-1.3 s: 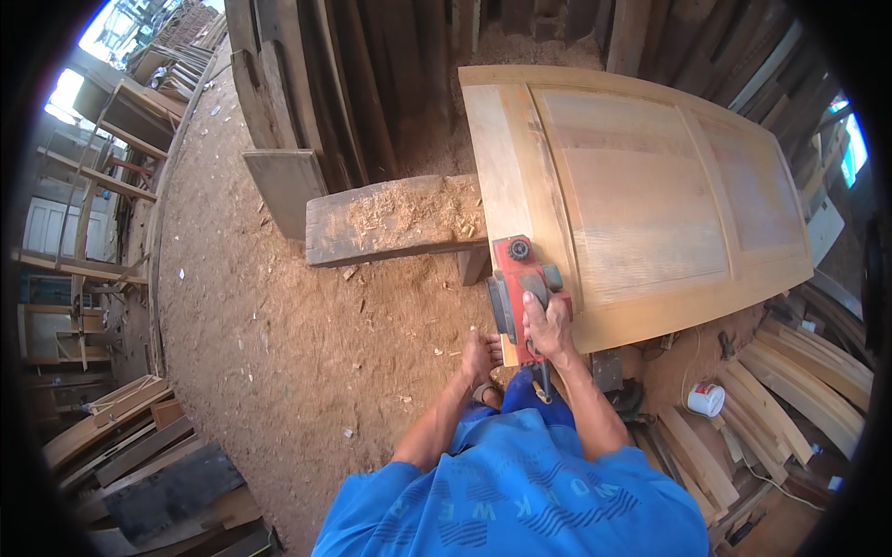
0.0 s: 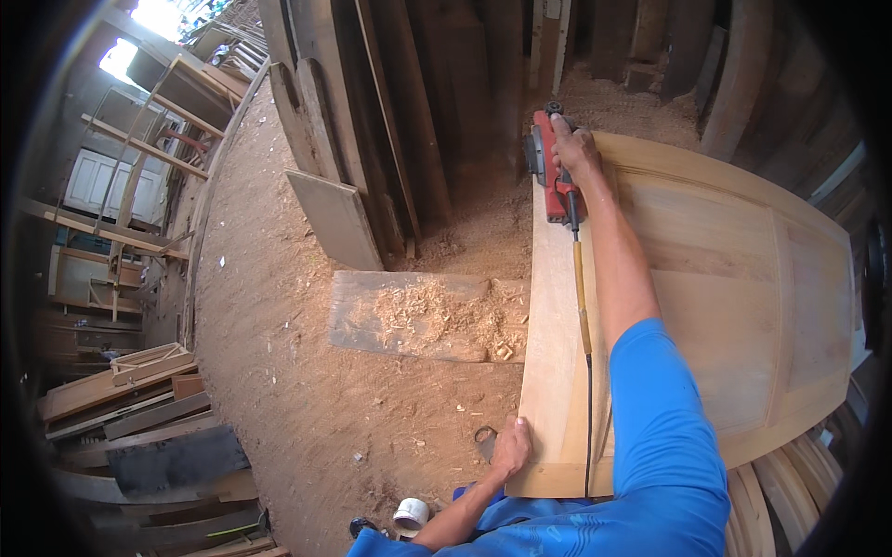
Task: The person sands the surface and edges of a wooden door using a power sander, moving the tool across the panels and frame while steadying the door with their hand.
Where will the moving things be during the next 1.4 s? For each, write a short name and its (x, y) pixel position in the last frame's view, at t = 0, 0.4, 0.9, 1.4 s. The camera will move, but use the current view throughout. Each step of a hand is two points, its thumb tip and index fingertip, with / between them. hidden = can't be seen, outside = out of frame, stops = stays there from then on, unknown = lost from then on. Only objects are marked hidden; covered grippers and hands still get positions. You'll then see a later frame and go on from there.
red electric hand planer: (555, 162) (568, 232) (548, 417) (523, 489)
left hand: (520, 417)/(520, 422) (522, 411)/(525, 416) (490, 431)/(517, 453) (462, 447)/(472, 460)
right hand: (553, 118)/(556, 146) (573, 195)/(567, 210) (560, 406)/(552, 413) (518, 505)/(519, 495)

